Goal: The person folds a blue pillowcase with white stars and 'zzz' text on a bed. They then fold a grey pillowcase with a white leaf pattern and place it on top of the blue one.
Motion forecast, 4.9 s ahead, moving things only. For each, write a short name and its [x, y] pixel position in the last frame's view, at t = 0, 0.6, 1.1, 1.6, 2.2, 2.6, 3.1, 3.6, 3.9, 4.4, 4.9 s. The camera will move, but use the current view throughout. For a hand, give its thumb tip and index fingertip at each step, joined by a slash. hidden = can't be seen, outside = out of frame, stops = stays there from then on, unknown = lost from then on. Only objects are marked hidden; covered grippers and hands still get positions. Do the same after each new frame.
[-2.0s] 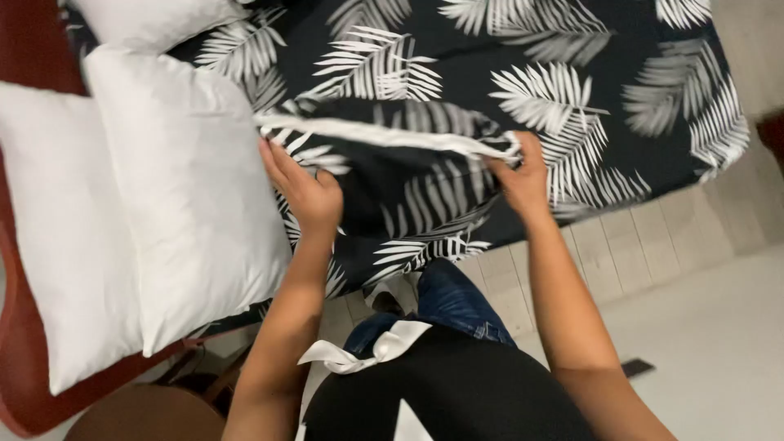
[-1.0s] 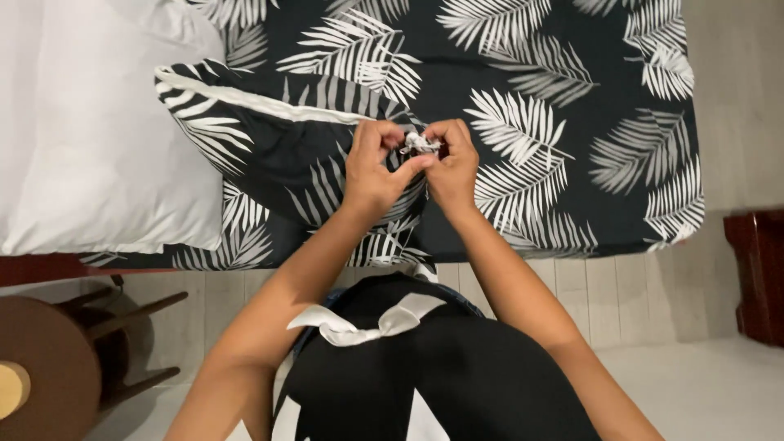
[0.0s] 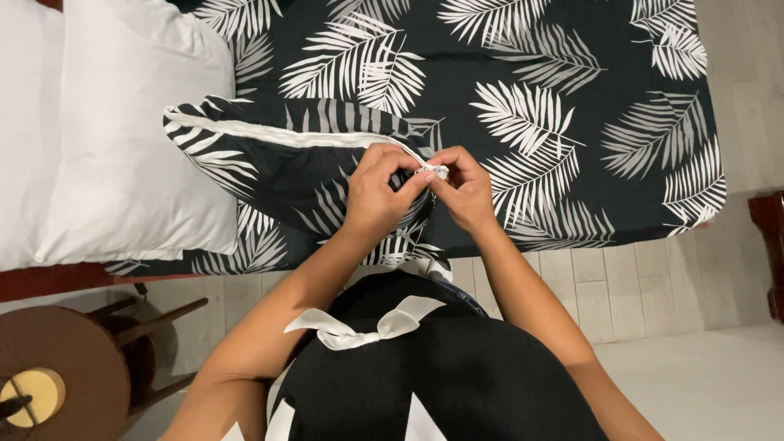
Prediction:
black leaf-print pillowcase with grey inside: [304, 165] [303, 171] [374, 170] [386, 173] [373, 211] [385, 218] [431, 162] [364, 130] [356, 125] [364, 198] [355, 119]
blue pillow with stars and zzz print: hidden hidden hidden [405, 146] [364, 152] [368, 164] [525, 68] [457, 114] [435, 132] [434, 164] [424, 176]
left hand: [429, 176]/[414, 164] [379, 143]/[369, 150] [256, 114]/[245, 122] [260, 105]/[273, 109] [316, 111]/[305, 104] [345, 112]/[343, 106] [400, 105]/[385, 67] [404, 191]/[404, 187] [329, 209]/[344, 200] [392, 125]/[383, 99] [341, 69]/[354, 65]
right hand: [428, 177]/[434, 166] [458, 153]/[465, 148] [527, 137]/[530, 137] [461, 140]/[462, 140] [380, 202]/[372, 130] [391, 198]/[394, 169] [548, 74]/[579, 65] [480, 92]/[456, 104] [498, 88]/[481, 94] [449, 159]/[459, 135] [452, 233]/[447, 213]

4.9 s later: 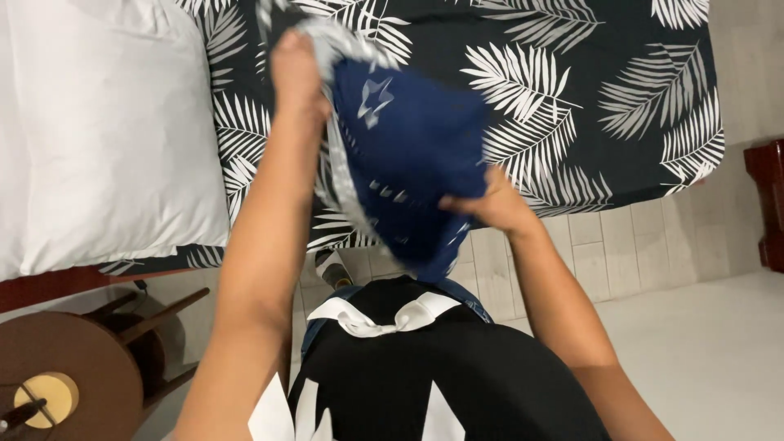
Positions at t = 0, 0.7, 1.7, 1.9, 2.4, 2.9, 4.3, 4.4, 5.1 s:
black leaf-print pillowcase with grey inside: [331, 98] [275, 93] [337, 77] [362, 73] [395, 86] [385, 75] [304, 96] [320, 98] [343, 60]
blue pillow with stars and zzz print: [410, 159] [401, 179] [414, 220] [400, 223] [422, 233] [401, 207] [420, 229] [417, 213] [432, 201]
left hand: [309, 40]/[323, 35] [376, 158]/[356, 132] [301, 162]/[313, 147] [284, 145]/[293, 143] [372, 184]/[398, 142] [348, 117]/[353, 78] [320, 173]/[339, 168] [299, 161]/[318, 162] [342, 100]/[331, 102]
right hand: [445, 219]/[438, 198] [414, 204]/[430, 172] [493, 127]/[488, 133] [488, 155]/[491, 131] [401, 177]/[428, 150] [393, 208]/[426, 183] [447, 168]/[451, 184] [465, 159]/[458, 168] [466, 180]/[456, 166]

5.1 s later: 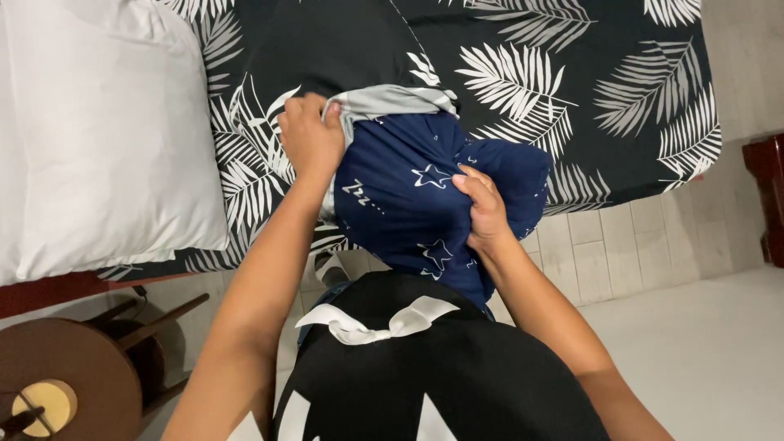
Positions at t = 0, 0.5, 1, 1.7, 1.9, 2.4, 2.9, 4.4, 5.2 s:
black leaf-print pillowcase with grey inside: [337, 67] [271, 103] [320, 90] [374, 109] [373, 113] [349, 88] [301, 95] [336, 127] [314, 96]
blue pillow with stars and zzz print: [429, 202] [423, 203] [437, 195] [455, 237] [480, 228] [488, 206] [484, 185] [473, 239] [472, 191]
left hand: [337, 106]/[327, 109] [370, 77]/[357, 78] [326, 119]/[342, 125] [328, 155]/[328, 151] [405, 176]/[394, 149] [383, 127]/[380, 100] [353, 80]/[354, 74] [368, 157]/[364, 137] [349, 72]/[356, 76]
right hand: [462, 180]/[452, 167] [430, 216]/[444, 228] [427, 163]/[431, 153] [467, 162]/[466, 169] [454, 154]/[456, 157] [423, 189]/[445, 170] [419, 191]/[444, 196] [437, 183]/[461, 180] [423, 191]/[448, 187]

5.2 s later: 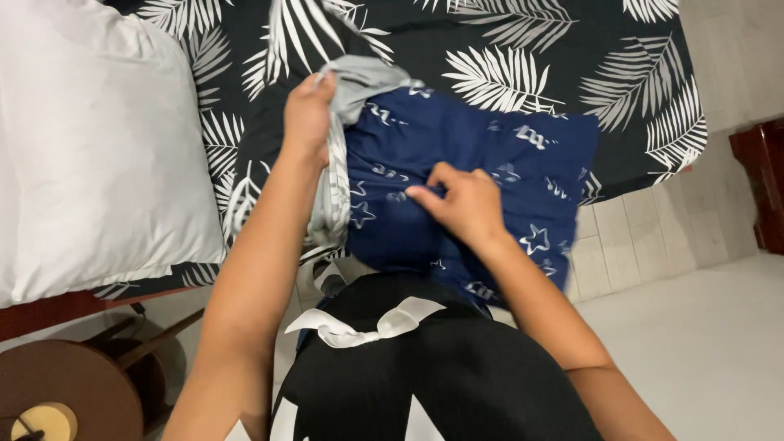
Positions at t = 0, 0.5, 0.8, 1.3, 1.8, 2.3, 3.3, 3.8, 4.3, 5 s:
black leaf-print pillowcase with grey inside: [300, 104] [320, 104] [333, 98] [345, 89] [343, 90] [352, 111] [334, 109] [334, 83] [355, 86] [347, 120]
blue pillow with stars and zzz print: [459, 190] [413, 189] [422, 215] [436, 225] [407, 200] [412, 221] [472, 214] [468, 205] [446, 152] [467, 228]
left hand: [334, 79]/[341, 83] [331, 119]/[368, 117] [306, 133]/[308, 127] [367, 144]/[380, 111] [314, 94]/[329, 90] [286, 136]/[305, 118] [395, 143]/[400, 107] [362, 74]/[352, 72] [335, 104]/[347, 99] [369, 149]/[353, 121]
right hand: [411, 192]/[435, 186] [421, 182]/[437, 138] [401, 181]/[402, 171] [401, 202]/[404, 187] [438, 178]/[440, 186] [444, 152]/[435, 158] [412, 195]/[436, 199] [412, 199]/[434, 198] [414, 194]/[452, 132] [408, 202]/[409, 180]

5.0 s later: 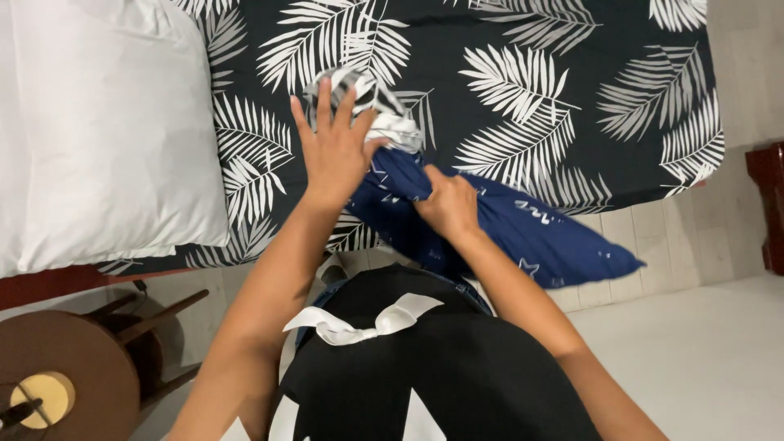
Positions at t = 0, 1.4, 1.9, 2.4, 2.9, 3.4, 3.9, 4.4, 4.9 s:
black leaf-print pillowcase with grey inside: [365, 110] [401, 137] [367, 105] [334, 89] [247, 126] [259, 161] [325, 159] [381, 197] [378, 189]
blue pillow with stars and zzz print: [478, 227] [431, 234] [407, 220] [400, 208] [430, 184] [414, 126] [427, 132] stops
left hand: [385, 141]/[371, 111] [346, 145]/[345, 132] [344, 89]/[311, 71] [286, 88]/[270, 82] [228, 91]/[222, 86] [236, 119]/[239, 109] [306, 144]/[307, 113] [374, 173]/[345, 150] [367, 153]/[358, 155]
right hand: [420, 196]/[423, 175] [454, 180]/[468, 191] [444, 193]/[455, 207] [455, 202]/[477, 219] [516, 166]/[535, 185] [408, 103]/[422, 100] [374, 158]/[364, 157] [406, 130]/[385, 144] [407, 141]/[397, 149]

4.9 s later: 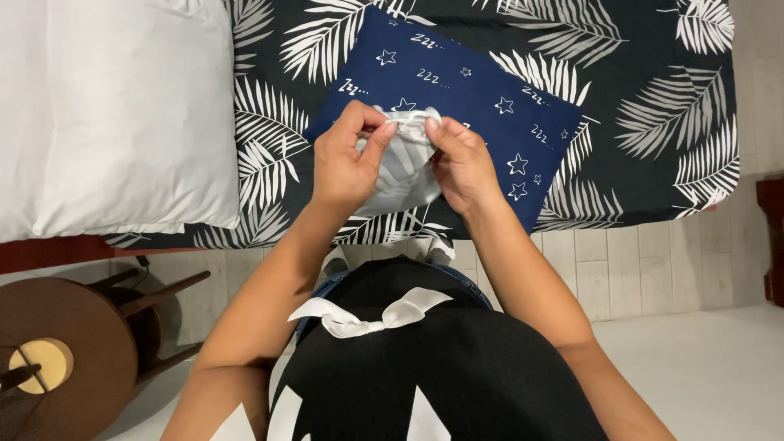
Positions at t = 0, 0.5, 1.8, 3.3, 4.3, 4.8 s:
black leaf-print pillowcase with grey inside: [398, 165] [387, 167] [353, 139] [389, 149] [412, 166] [416, 184]
left hand: [393, 125]/[384, 127] [391, 129]/[387, 130] [358, 57]/[358, 55] [359, 98]/[380, 108] [422, 152]/[404, 126] [421, 155]/[427, 156]
right hand: [432, 121]/[421, 129] [430, 121]/[407, 121] [384, 161]/[385, 162] [402, 168]/[405, 156] [458, 143]/[443, 134] [446, 145]/[447, 123]

